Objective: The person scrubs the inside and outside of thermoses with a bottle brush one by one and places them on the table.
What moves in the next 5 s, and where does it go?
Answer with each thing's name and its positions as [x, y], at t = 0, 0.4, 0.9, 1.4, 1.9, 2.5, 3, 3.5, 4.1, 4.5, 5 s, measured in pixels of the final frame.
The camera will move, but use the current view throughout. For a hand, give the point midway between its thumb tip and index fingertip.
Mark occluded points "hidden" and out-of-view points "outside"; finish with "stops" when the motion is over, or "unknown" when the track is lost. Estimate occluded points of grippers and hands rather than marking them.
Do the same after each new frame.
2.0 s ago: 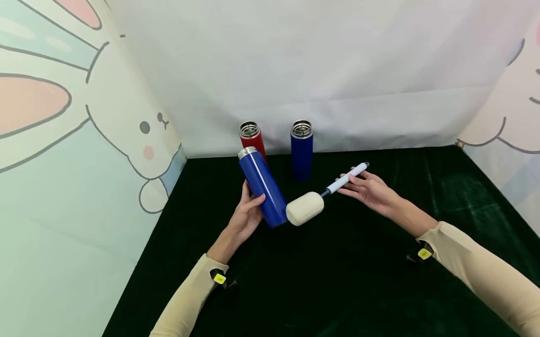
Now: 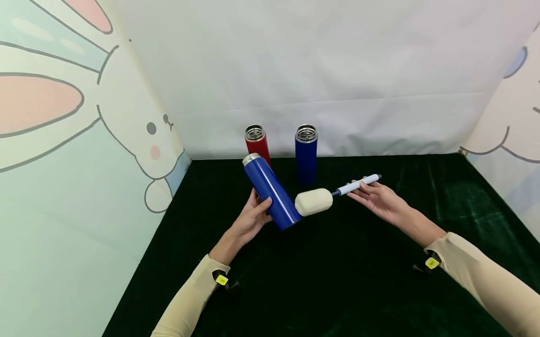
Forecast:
blue thermos: [271, 192] [282, 197] [284, 203] [274, 194] [269, 191] [274, 195] [280, 199] [272, 194] [272, 192] [275, 194] [280, 199]
bottle brush with white sponge head: [337, 192] [331, 190] [318, 160] [318, 177] [335, 192] [320, 178] [314, 159] [318, 185] [329, 203] [322, 188] [306, 170]
left hand: [267, 189] [271, 193] [275, 198] [265, 191] [259, 190] [265, 193] [272, 197] [265, 193] [258, 191] [261, 193] [269, 199]
right hand: [368, 181] [357, 175] [345, 157] [346, 171] [363, 180] [348, 167] [337, 156] [340, 178] [351, 188] [345, 179] [331, 164]

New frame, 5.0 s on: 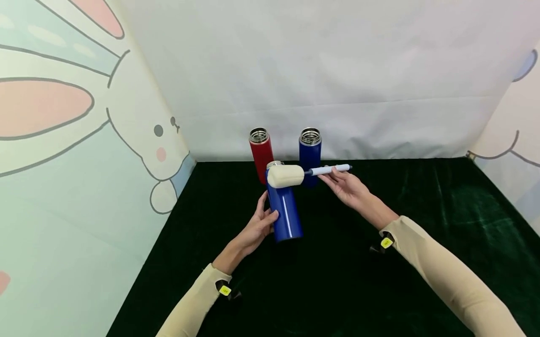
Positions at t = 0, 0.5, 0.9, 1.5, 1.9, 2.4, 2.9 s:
blue thermos: [284, 201] [280, 200] [270, 195] [267, 193] [271, 196] [275, 197] [278, 198]
bottle brush with white sponge head: [310, 172] [312, 176] [325, 195] [334, 200] [335, 203] [321, 183] [313, 161]
left hand: [272, 200] [269, 202] [260, 196] [258, 195] [261, 198] [265, 199] [270, 200]
right hand: [335, 166] [335, 172] [346, 187] [356, 189] [357, 190] [342, 175] [337, 156]

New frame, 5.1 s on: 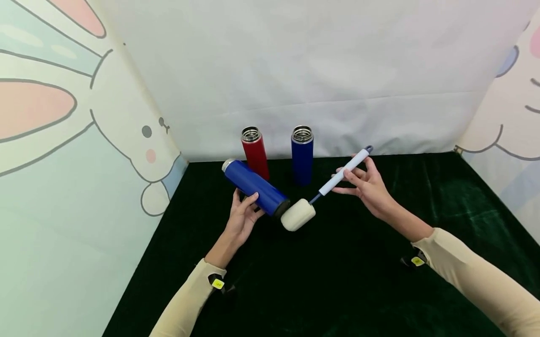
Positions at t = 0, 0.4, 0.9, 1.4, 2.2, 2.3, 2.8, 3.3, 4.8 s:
blue thermos: [256, 187] [250, 188] [255, 188] [250, 189] [238, 184] [235, 181] [220, 166] [210, 161] [207, 163]
bottle brush with white sponge head: [326, 189] [331, 181] [322, 191] [332, 186] [343, 188] [345, 189] [351, 186] [356, 188] [356, 185]
left hand: [246, 189] [243, 190] [246, 189] [242, 191] [230, 186] [228, 184] [215, 170] [206, 163] [246, 163]
right hand: [352, 164] [361, 158] [350, 164] [361, 163] [372, 169] [374, 170] [380, 172] [386, 173] [387, 172]

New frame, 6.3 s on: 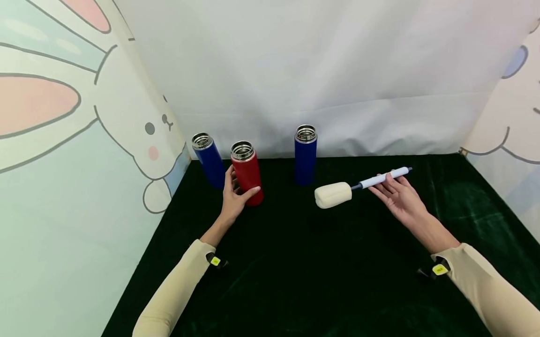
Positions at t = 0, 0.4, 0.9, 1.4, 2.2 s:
red thermos: [247, 173] [246, 183] [257, 183] [267, 185] hidden
bottle brush with white sponge head: [363, 184] [349, 177] [338, 152] [333, 133] hidden
left hand: [245, 175] [243, 186] [253, 190] [263, 190] unknown
right hand: [395, 174] [383, 165] [372, 139] [367, 105] unknown

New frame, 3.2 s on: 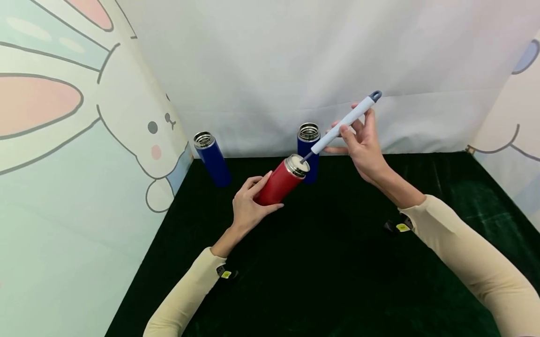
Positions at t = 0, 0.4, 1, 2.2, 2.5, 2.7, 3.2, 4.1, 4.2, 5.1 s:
bottle brush with white sponge head: [325, 141] [310, 158] [310, 156] [309, 161] [312, 160] [309, 163] [316, 153] [313, 159] [308, 167] [318, 156]
left hand: [277, 189] [284, 186] [285, 183] [289, 187] [283, 187] [281, 188] [281, 189] [281, 190] [284, 191] [277, 189]
right hand: [350, 112] [326, 134] [325, 135] [321, 146] [340, 131] [333, 140] [344, 121] [342, 130] [330, 143] [346, 126]

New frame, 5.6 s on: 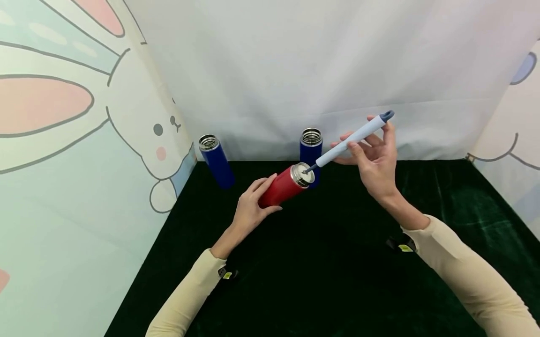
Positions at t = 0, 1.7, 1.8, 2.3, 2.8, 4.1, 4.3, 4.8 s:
red thermos: [285, 186] [264, 187] [266, 182] [272, 180] [272, 183] [270, 186] [277, 189] [276, 187]
bottle brush with white sponge head: [331, 155] [397, 124] [383, 130] [356, 142] [345, 146] [334, 146] [333, 139] [342, 137]
left hand: [279, 192] [260, 191] [261, 190] [268, 187] [269, 189] [268, 191] stops
right hand: [361, 127] [437, 97] [429, 99] [394, 111] [381, 113] [369, 114] [369, 113] [374, 116]

